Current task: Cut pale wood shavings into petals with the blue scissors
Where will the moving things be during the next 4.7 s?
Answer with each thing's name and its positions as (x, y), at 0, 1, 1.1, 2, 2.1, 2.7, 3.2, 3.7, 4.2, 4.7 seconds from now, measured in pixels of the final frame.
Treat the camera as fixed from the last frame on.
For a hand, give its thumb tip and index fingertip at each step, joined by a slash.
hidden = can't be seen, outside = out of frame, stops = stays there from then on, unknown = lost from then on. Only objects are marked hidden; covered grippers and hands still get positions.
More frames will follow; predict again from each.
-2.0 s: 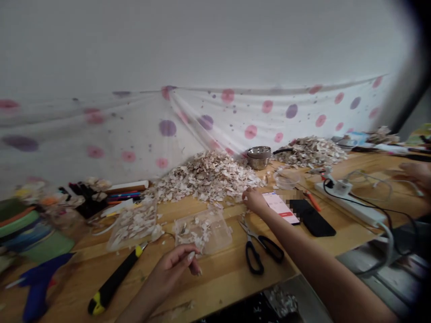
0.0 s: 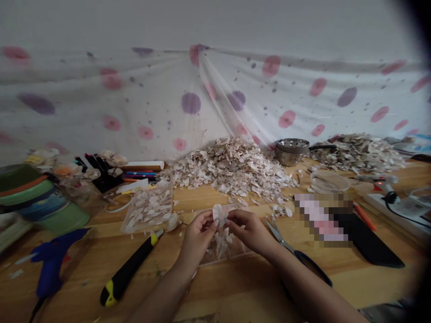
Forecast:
pale wood shaving: (220, 214) (219, 218) (219, 219) (224, 222) (224, 222) (222, 225) (225, 234) (221, 226) (221, 222) (222, 221)
left hand: (221, 220)/(218, 213) (222, 224)/(217, 223) (220, 222)/(215, 222) (225, 228)/(219, 230) (225, 228)/(218, 231) (220, 229)/(220, 227) (231, 239)/(234, 243) (225, 232)/(223, 236) (223, 231)/(224, 240) (221, 229)/(220, 238)
right hand: (225, 224)/(224, 225) (226, 226)/(231, 232) (226, 225)/(231, 231) (226, 233)/(230, 230) (227, 231)/(230, 229) (233, 212)/(231, 220) (229, 233)/(225, 232) (226, 223)/(228, 226) (224, 226)/(222, 228) (223, 226)/(226, 230)

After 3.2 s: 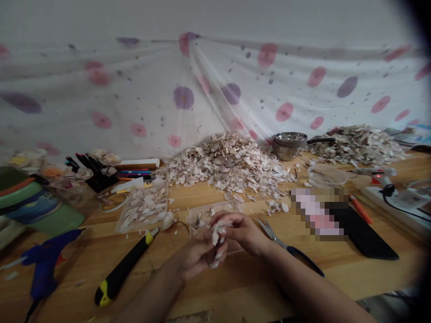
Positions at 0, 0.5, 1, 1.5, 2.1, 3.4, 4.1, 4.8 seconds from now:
pale wood shaving: (217, 233) (215, 224) (215, 220) (216, 219) (218, 219) (216, 223) stops
left hand: (222, 239)/(226, 241) (218, 230)/(218, 234) (217, 229)/(218, 238) (214, 227)/(214, 236) (213, 226)/(214, 232) (213, 227)/(213, 226) (215, 228)/(221, 224) (215, 229)/(214, 225)
right hand: (221, 233)/(217, 231) (219, 222)/(222, 224) (218, 225)/(216, 226) (217, 224)/(220, 228) (216, 226)/(218, 224) (225, 226)/(219, 232) (226, 225)/(222, 232) (229, 219)/(221, 218)

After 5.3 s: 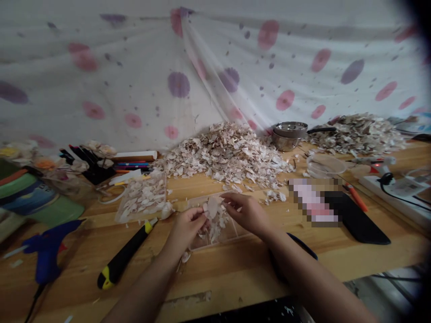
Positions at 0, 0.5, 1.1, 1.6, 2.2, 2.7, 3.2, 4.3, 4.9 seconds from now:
blue-handled scissors: (290, 240) (290, 240) (269, 252) (313, 268) outside outside (232, 309) (245, 315) (253, 316)
pale wood shaving: (213, 207) (193, 197) (186, 195) (184, 197) (197, 213) (210, 218) (211, 218) (213, 220) (215, 220)
left hand: (209, 213)/(210, 217) (193, 203)/(196, 208) (183, 204)/(190, 208) (179, 212)/(184, 209) (198, 229)/(206, 232) (209, 235)/(213, 232) (212, 236)/(214, 235) (212, 240)/(215, 242) (214, 240)/(216, 247)
right hand: (227, 205)/(220, 197) (284, 240)/(287, 236) (277, 244)/(282, 246) (306, 241)/(291, 232) (201, 315)/(201, 273) (218, 285)/(212, 270) (217, 282)/(220, 276) (227, 289)/(236, 287) (233, 288)/(246, 292)

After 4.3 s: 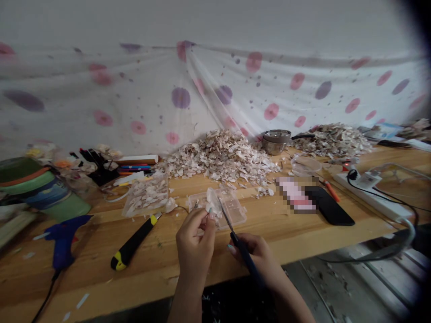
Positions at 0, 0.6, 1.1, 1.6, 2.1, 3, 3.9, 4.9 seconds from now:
blue-handled scissors: (236, 240) (240, 241) (245, 242) (244, 214) (230, 183) (216, 210) (218, 210) (221, 209)
pale wood shaving: (213, 201) (214, 201) (215, 204) (217, 204) (219, 190) (188, 180) (199, 186) (198, 185)
left hand: (213, 215)/(215, 218) (214, 215)/(216, 222) (213, 213)/(215, 218) (211, 210)/(212, 217) (217, 192)/(216, 197) (185, 190)/(187, 195) (199, 195)/(200, 204) (197, 194)/(197, 205)
right hand: (224, 252)/(232, 255) (230, 251)/(240, 259) (234, 250)/(249, 261) (230, 217)/(230, 217) (221, 185)/(223, 190) (219, 212)/(210, 227) (213, 211)/(217, 223) (214, 210)/(219, 221)

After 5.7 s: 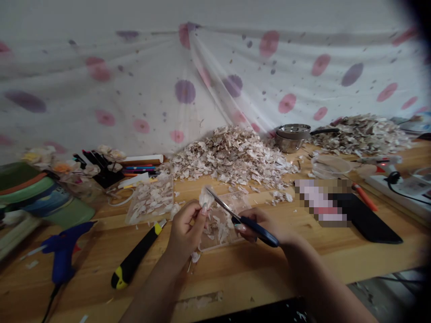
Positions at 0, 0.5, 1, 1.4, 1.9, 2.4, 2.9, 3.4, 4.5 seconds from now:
blue-handled scissors: (242, 221) (249, 220) (255, 221) (258, 223) (257, 213) (245, 217) (243, 214) (243, 215) (238, 222)
pale wood shaving: (206, 198) (210, 203) (213, 206) (214, 206) (216, 209) (218, 213) (226, 237) (229, 226) (201, 194)
left hand: (205, 209)/(208, 216) (209, 211)/(213, 220) (211, 212)/(215, 221) (212, 214)/(215, 222) (215, 217)/(214, 225) (213, 220)/(213, 228) (219, 237)/(221, 243) (229, 225)/(226, 228) (200, 200)/(203, 205)
right hand: (236, 231)/(249, 237) (246, 231)/(258, 236) (254, 233)/(265, 237) (256, 235)/(269, 238) (255, 224)/(264, 232) (248, 229)/(240, 228) (231, 227)/(234, 227) (236, 222)/(236, 217) (227, 227)/(226, 223)

